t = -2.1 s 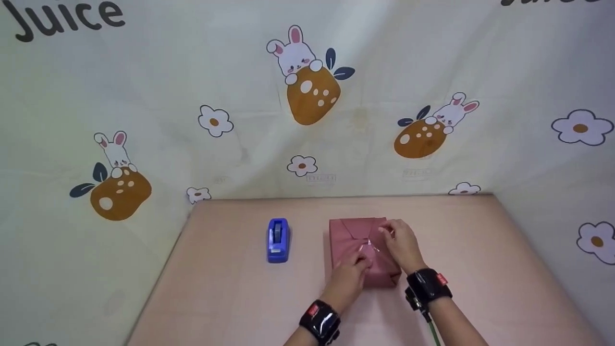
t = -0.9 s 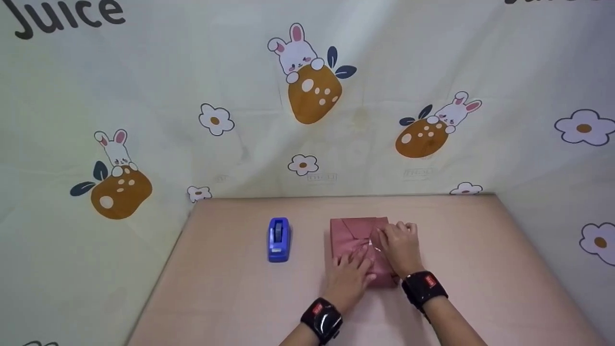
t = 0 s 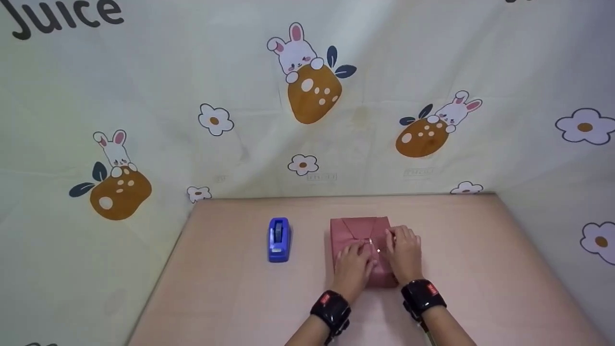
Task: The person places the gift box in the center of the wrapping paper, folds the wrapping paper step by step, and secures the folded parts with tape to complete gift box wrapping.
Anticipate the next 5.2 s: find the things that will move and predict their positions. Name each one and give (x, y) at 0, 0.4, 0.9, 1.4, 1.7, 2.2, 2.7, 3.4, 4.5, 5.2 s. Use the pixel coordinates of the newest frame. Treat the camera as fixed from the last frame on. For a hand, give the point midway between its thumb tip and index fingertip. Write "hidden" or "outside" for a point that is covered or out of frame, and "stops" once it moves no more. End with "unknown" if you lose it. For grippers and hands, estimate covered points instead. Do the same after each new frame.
left hand: (370, 259) (367, 250) (365, 247) (364, 244) (356, 238) (355, 241) (355, 241) (354, 242) (355, 241) (360, 242)
right hand: (383, 234) (382, 235) (381, 237) (382, 237) (382, 237) (385, 242) (372, 240) (369, 245) (358, 261) (358, 261)

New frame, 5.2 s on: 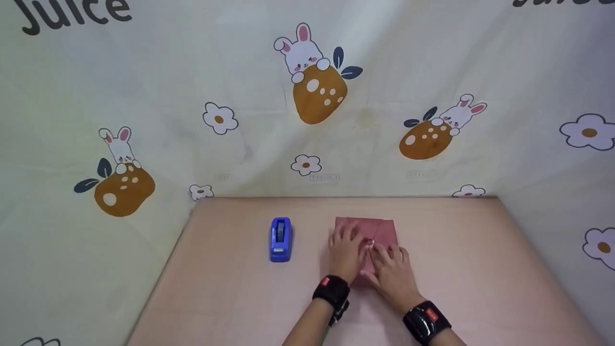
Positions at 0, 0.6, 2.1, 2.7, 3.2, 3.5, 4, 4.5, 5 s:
gift box wrapped in pink paper: (366, 251) (366, 250) (367, 251) (368, 252) (367, 245) (367, 241) (354, 253) (353, 265) (349, 265)
left hand: (362, 243) (366, 248) (363, 249) (339, 270) (336, 256) (332, 249) (322, 249) (322, 255) (322, 258)
right hand: (360, 262) (362, 263) (372, 268) (386, 277) (388, 264) (392, 250) (382, 253) (375, 264) (367, 265)

